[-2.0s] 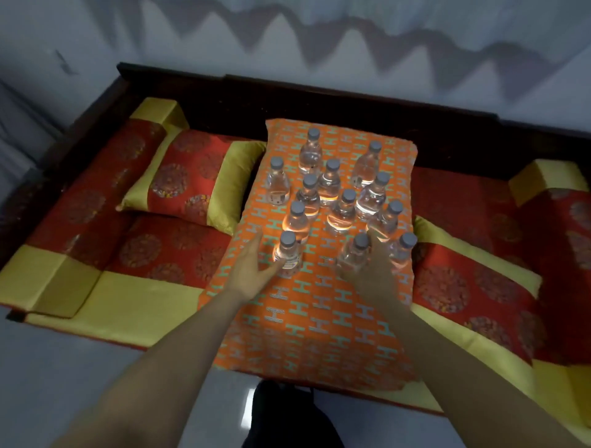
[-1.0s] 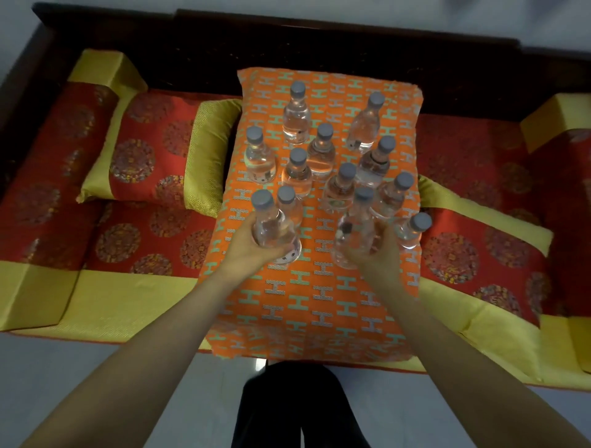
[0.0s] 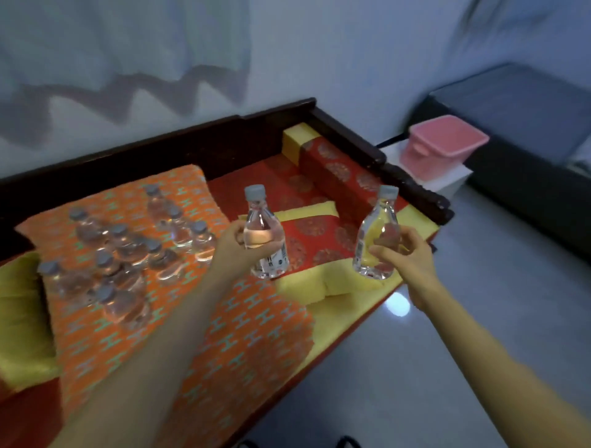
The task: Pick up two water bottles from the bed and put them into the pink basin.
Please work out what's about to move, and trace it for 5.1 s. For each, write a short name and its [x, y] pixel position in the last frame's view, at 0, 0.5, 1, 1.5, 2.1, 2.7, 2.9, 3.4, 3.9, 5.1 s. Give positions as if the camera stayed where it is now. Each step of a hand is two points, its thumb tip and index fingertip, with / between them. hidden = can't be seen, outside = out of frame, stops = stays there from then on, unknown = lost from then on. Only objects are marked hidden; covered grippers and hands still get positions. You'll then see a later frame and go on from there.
clear water bottle with grey cap: [264, 236] [444, 226] [512, 200] [522, 156] [527, 123] [477, 113] [466, 115] [434, 142] [433, 142] [464, 111]
clear water bottle with grey cap: [378, 236] [575, 249] outside outside outside [519, 99] [495, 105] [447, 135] [439, 144] [472, 109]
left hand: [277, 248]/[261, 231] [464, 242]/[444, 220] [532, 212]/[514, 196] [539, 162]/[522, 154] [538, 128]/[523, 120] [485, 118]/[470, 110] [476, 118]/[458, 113] [441, 145]/[428, 140] [442, 141]/[426, 142] [449, 112]/[435, 113]
right hand: [367, 252]/[384, 232] [564, 263]/[579, 246] outside outside outside [520, 106]/[517, 98] [496, 111]/[493, 104] [448, 138]/[447, 132] [441, 146]/[442, 143] [470, 103]/[460, 103]

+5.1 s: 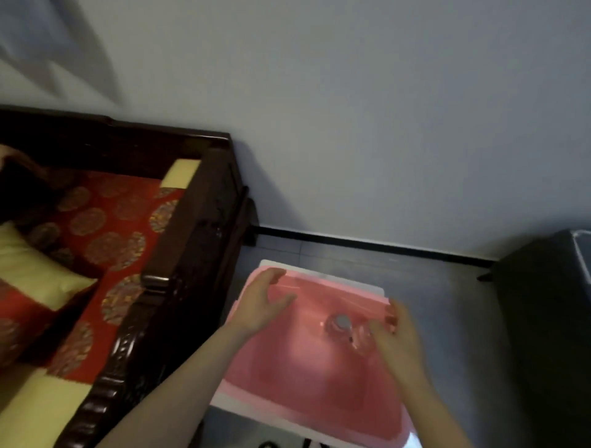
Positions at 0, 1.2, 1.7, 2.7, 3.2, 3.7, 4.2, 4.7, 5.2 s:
right hand: [363, 320]/[373, 298] outside outside outside outside outside outside outside unknown

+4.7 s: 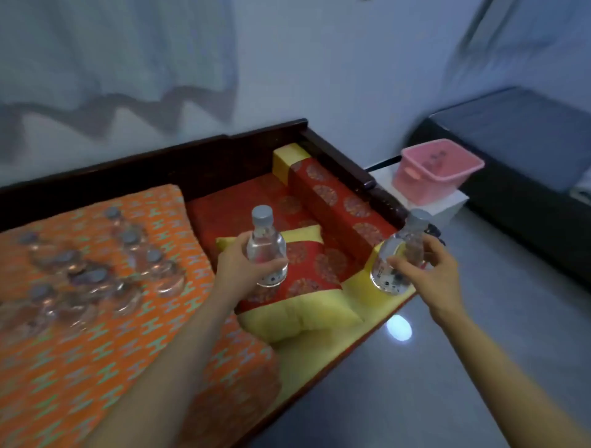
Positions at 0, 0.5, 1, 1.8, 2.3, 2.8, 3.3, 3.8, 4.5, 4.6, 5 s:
clear water bottle with grey cap: [266, 249] [442, 214] [485, 173] [516, 137] [471, 134] [437, 157] [424, 165] [424, 163] [431, 155] [431, 155] [445, 140]
clear water bottle with grey cap: [400, 255] [572, 232] [584, 189] [573, 129] [508, 122] [456, 152] [445, 164] [448, 158] [451, 160] [453, 158] [469, 137]
left hand: [287, 264]/[269, 243] [456, 229]/[435, 210] [494, 186]/[478, 175] [519, 148]/[503, 138] [477, 142]/[459, 139] [444, 165]/[430, 160] [431, 172]/[417, 165] [433, 169]/[415, 163] [429, 161]/[427, 157] [431, 161]/[427, 157] [438, 129]/[429, 129]
right hand: [388, 261]/[404, 240] [555, 234]/[570, 218] [570, 193]/[584, 184] [560, 137]/[565, 128] [500, 134]/[503, 124] [451, 161]/[451, 156] [445, 173]/[439, 166] [450, 166]/[443, 161] [459, 166]/[453, 163] [458, 164]/[452, 162] [457, 121]/[450, 124]

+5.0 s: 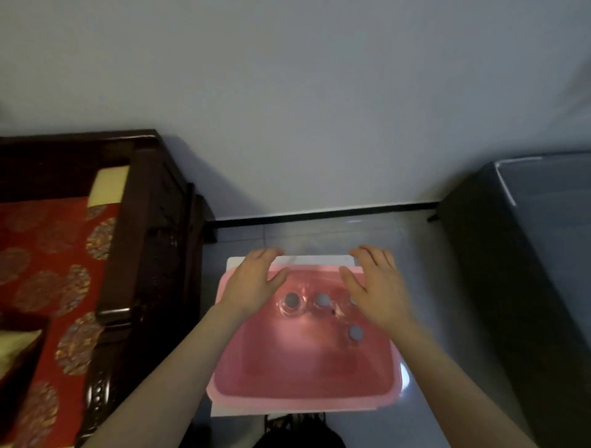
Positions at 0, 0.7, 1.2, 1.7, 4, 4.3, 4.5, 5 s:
left hand: [287, 269]/[281, 252] outside unknown
right hand: [345, 270]/[350, 259] outside unknown

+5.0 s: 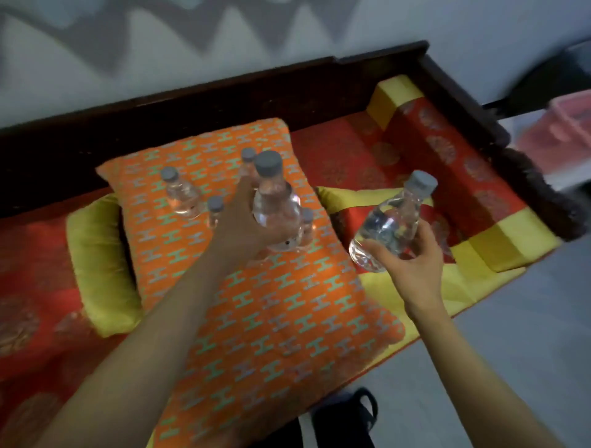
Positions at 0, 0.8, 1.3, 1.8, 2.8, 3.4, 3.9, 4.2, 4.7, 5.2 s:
clear water bottle with grey cap: [276, 205] outside outside outside outside [588, 116] [563, 124] [562, 123] [577, 114] [577, 115]
clear water bottle with grey cap: [389, 224] outside outside outside outside outside [578, 141] [577, 142] [588, 133] outside
left hand: [299, 225]/[273, 186] outside outside outside outside outside/[576, 114] [560, 135]/[547, 126] [562, 132]/[546, 125] [574, 120]/[568, 114] [579, 117]/[568, 113]
right hand: [365, 243]/[391, 219] outside outside outside outside outside [590, 146]/[581, 132] [587, 144]/[578, 131] outside outside

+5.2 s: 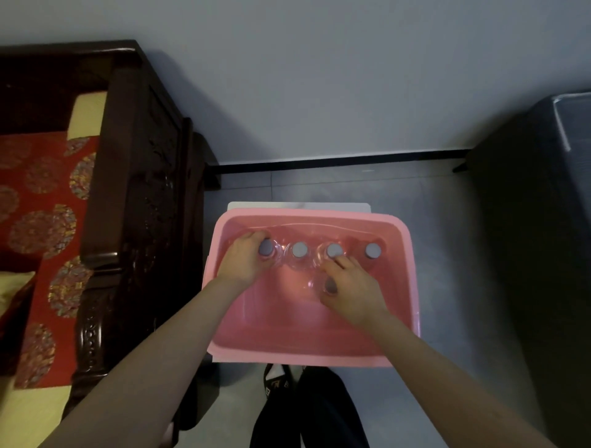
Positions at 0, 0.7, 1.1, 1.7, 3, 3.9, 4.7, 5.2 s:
clear water bottle with grey cap: [325, 285] [281, 403] hidden hidden hidden hidden hidden hidden
left hand: [277, 254]/[270, 238] outside unknown
right hand: [324, 288]/[323, 269] [39, 219]/[96, 174] outside unknown

